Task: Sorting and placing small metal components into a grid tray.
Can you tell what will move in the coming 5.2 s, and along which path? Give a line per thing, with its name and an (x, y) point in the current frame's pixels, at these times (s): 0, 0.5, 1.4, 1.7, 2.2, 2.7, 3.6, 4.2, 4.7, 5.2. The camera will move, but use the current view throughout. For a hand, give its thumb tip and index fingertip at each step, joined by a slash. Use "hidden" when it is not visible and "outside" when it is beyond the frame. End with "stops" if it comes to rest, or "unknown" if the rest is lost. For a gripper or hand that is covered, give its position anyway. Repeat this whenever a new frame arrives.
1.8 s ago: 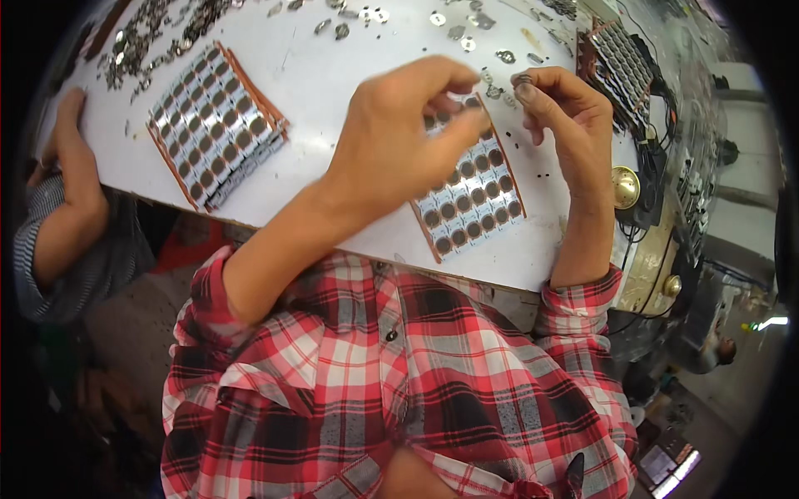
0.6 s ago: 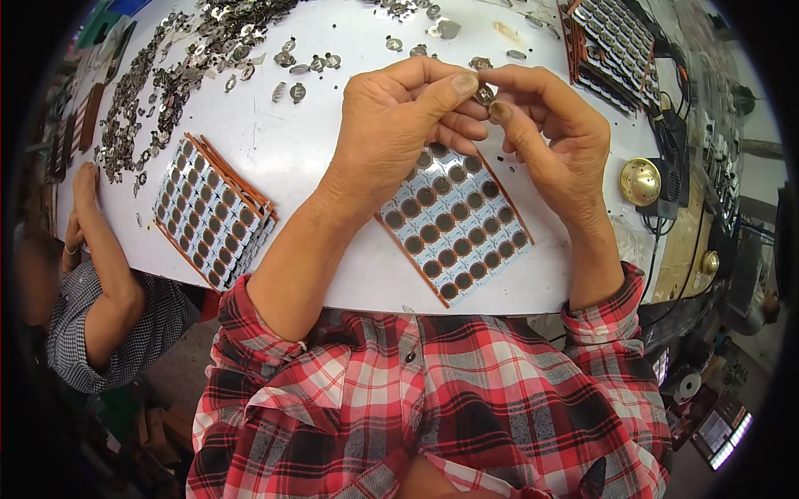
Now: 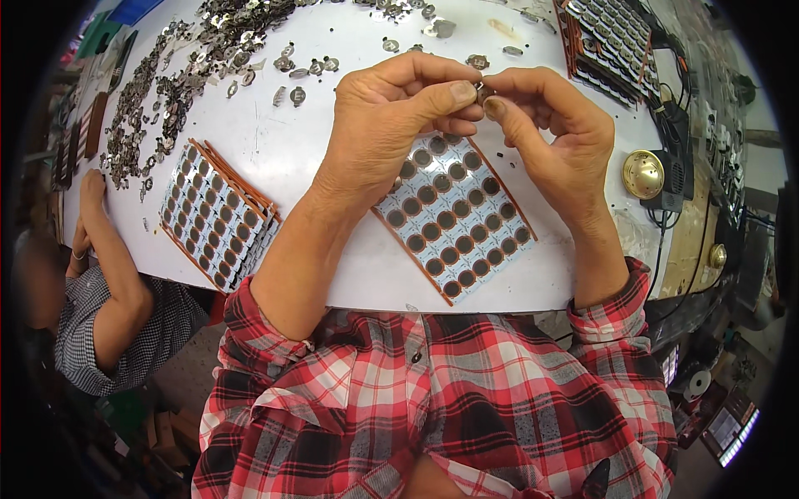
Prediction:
small round metal contact: (481, 91) (475, 108) (481, 111) (485, 108) (490, 100) (486, 108) (507, 107) (518, 97) (505, 97) (503, 106)
left hand: (462, 85)/(473, 75) (458, 94)/(467, 84) (458, 91)/(473, 80) (455, 83)/(485, 80) (470, 96)/(475, 77) (470, 112)/(476, 64) (486, 98)/(491, 62) (508, 109)/(513, 80) (494, 109)/(497, 94) (490, 111)/(495, 100)
right hand: (492, 104)/(489, 78) (490, 114)/(487, 99) (481, 125)/(486, 100) (489, 119)/(496, 95) (499, 114)/(503, 94) (502, 110)/(489, 91) (509, 123)/(519, 98) (527, 110)/(518, 80) (507, 105)/(512, 90) (505, 109)/(508, 88)

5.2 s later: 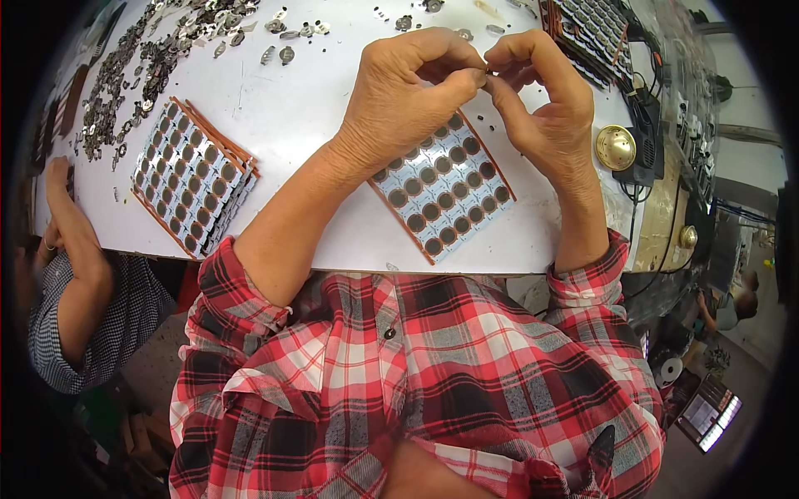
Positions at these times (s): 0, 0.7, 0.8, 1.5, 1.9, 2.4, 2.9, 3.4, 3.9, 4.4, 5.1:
small round metal contact: (487, 74) (478, 76) (478, 76) (475, 62) (474, 54) (480, 68) (478, 80) (461, 83) (392, 123) (386, 138) (394, 142)
left hand: (474, 77)/(479, 68) (474, 66)/(474, 78) (474, 64)/(473, 78) (430, 23)/(444, 42) (458, 40)/(461, 50) (466, 51)/(475, 40) (471, 58)/(472, 54) (427, 34)/(423, 28) (345, 147)/(332, 112) (369, 155)/(342, 116) (369, 156)/(346, 120)
right hand: (488, 78)/(493, 56) (483, 82)/(490, 65) (483, 80)/(490, 61) (481, 95)/(484, 78) (507, 50)/(478, 64) (498, 55)/(477, 57) (492, 74)/(479, 58) (479, 75)/(464, 55) (413, 106)/(398, 90) (412, 126)/(408, 115) (426, 137)/(415, 129)

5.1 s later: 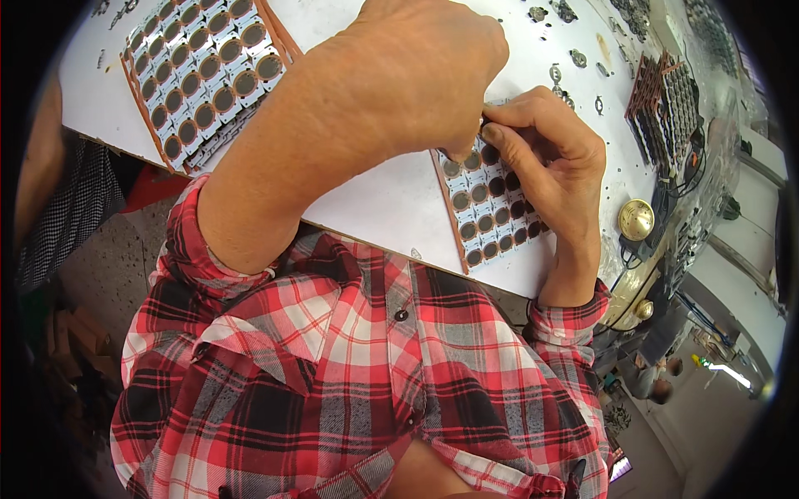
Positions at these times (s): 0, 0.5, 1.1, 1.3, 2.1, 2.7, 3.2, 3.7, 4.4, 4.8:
small round metal contact: (482, 125) (468, 123) (491, 96) stops
small round metal contact: hidden (555, 95) (555, 95) (553, 72) (525, 98) (532, 118) (517, 101) (514, 97) stops
left hand: (447, 125)/(438, 72) (436, 117)/(459, 54) (446, 111)/(455, 55) (450, 106)/(453, 52) (456, 110)/(439, 62) (459, 108)/(442, 59) (459, 104)/(439, 59) (486, 95)/(462, 49) (464, 101)/(450, 50) (464, 108)/(435, 64)
right hand: (496, 130)/(492, 117) (482, 136)/(477, 119) (568, 79)/(573, 66) (553, 72)/(558, 61) (531, 99)/(525, 75) (539, 118)/(540, 105) (523, 101)/(520, 79) (518, 100)/(520, 85) (514, 107)/(513, 90) (513, 108)/(516, 93)

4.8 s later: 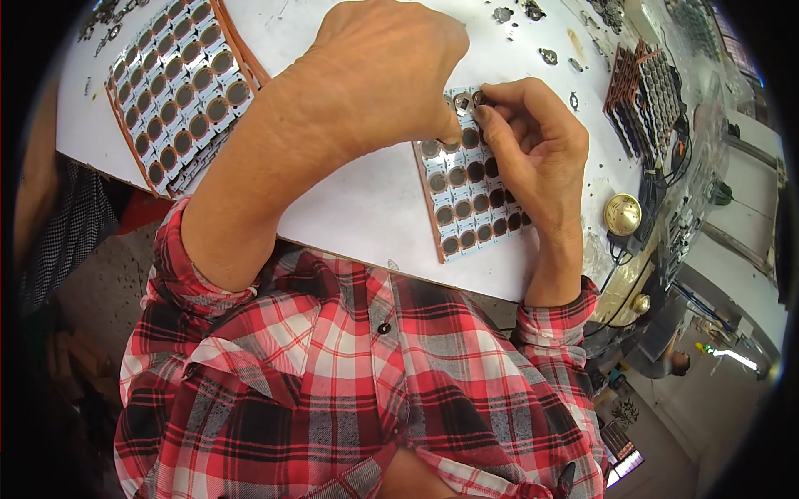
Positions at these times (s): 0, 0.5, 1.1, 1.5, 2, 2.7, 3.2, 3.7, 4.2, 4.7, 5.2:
small round metal contact: (479, 100) (459, 118) stops
small round metal contact: (574, 101) (574, 101) (574, 97) (516, 102) (501, 109) (478, 122) (476, 117) (477, 116) (475, 106) stops
small round metal contact: hidden hidden hidden hidden hidden hidden hidden hidden hidden (562, 106) (514, 108)
left hand: (432, 116)/(401, 74) (457, 108)/(432, 58) (433, 115)/(409, 69) (432, 115)/(417, 68) (452, 178)/(480, 133) (441, 288)/(458, 190) (436, 285)/(457, 190) (440, 281)/(455, 186) (447, 283)/(450, 182) (446, 280)/(454, 181) (439, 276)/(457, 177)
right hand: (485, 112)/(487, 96) (493, 112)/(495, 91) (580, 106)/(577, 89) (533, 103)/(526, 90) (510, 111)/(503, 96) (490, 122)/(489, 107) (487, 121)/(490, 107) (496, 119)/(488, 102) (547, 109)/(545, 92) (572, 110)/(568, 95) (521, 101)/(513, 87)

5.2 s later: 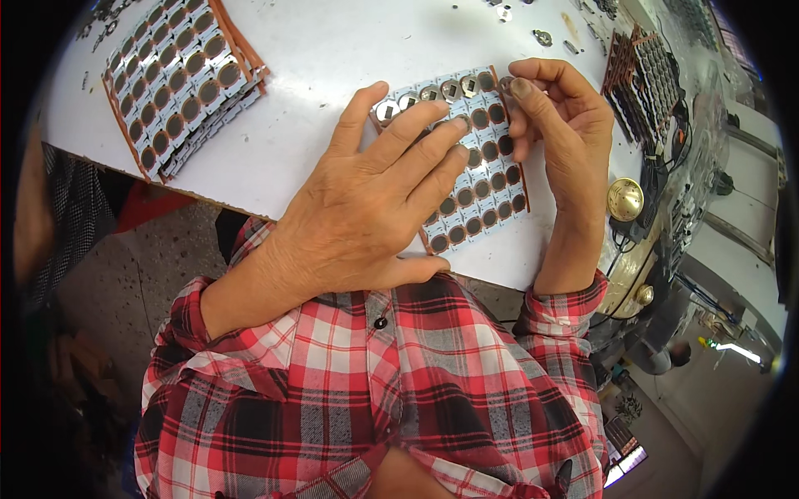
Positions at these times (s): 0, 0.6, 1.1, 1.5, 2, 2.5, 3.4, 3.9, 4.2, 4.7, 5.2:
small round metal contact: (508, 85) (489, 85) (484, 84) (485, 77) (484, 76) (468, 52) stops
small round metal contact: (539, 71) (539, 71) (539, 71) (539, 71) (539, 71) (539, 71) (485, 85) (414, 112) (411, 114) (393, 98) (393, 98)
left hand: (437, 262)/(453, 158) (434, 259)/(455, 158) (433, 256)/(455, 154) (434, 258)/(456, 156) (432, 256)/(458, 154) (429, 255)/(456, 155) (439, 240)/(437, 188) (430, 236)/(431, 197) (427, 235)/(431, 198) (425, 237)/(434, 196) (427, 230)/(433, 179)
right hand: (516, 81)/(507, 68) (496, 84)/(493, 71) (489, 93)/(491, 81) (500, 79)/(503, 68) (496, 81)/(495, 68) (548, 77)/(550, 57) (503, 73)/(493, 58) (428, 110)/(423, 90) (433, 109)/(429, 96) (456, 110)/(445, 92) (552, 116)/(545, 108)

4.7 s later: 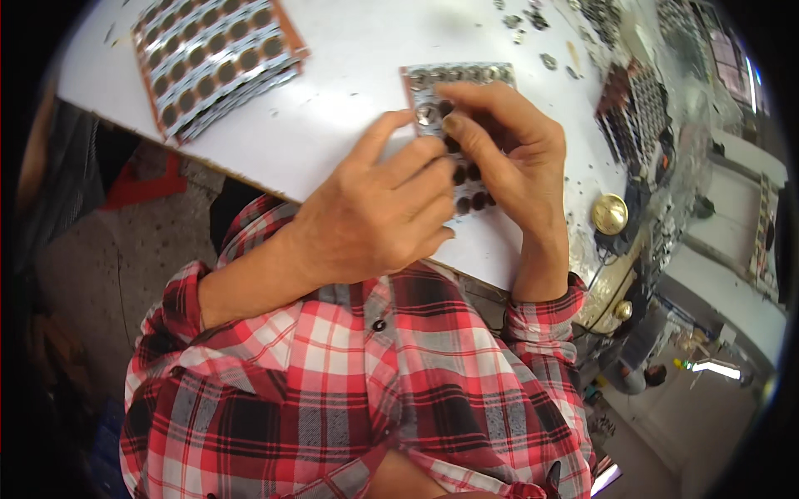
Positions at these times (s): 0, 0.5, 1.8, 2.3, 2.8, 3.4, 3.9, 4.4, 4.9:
small round metal contact: hidden (546, 136) (436, 96) stops
small round metal contact: (548, 61) (548, 61) (548, 61) (539, 62) (464, 93) (455, 92) stops
small round metal contact: hidden hidden hidden hidden (538, 61) (538, 61) (538, 61) (538, 66) (534, 83)
left hand: (426, 235)/(441, 195) (429, 228)/(443, 180) (430, 229)/(442, 185) (431, 221)/(440, 173) (435, 222)/(444, 177) (436, 224)/(443, 178) (429, 221)/(439, 174) (433, 219)/(443, 171) (440, 219)/(450, 167)
right hand: (469, 119)/(461, 102) (549, 135)/(544, 128) (476, 97)/(471, 75) (548, 74)/(549, 63) (470, 93)/(464, 80) (465, 92)/(463, 76) (488, 89)/(483, 69) (544, 78)/(537, 60) (542, 78)/(528, 67)

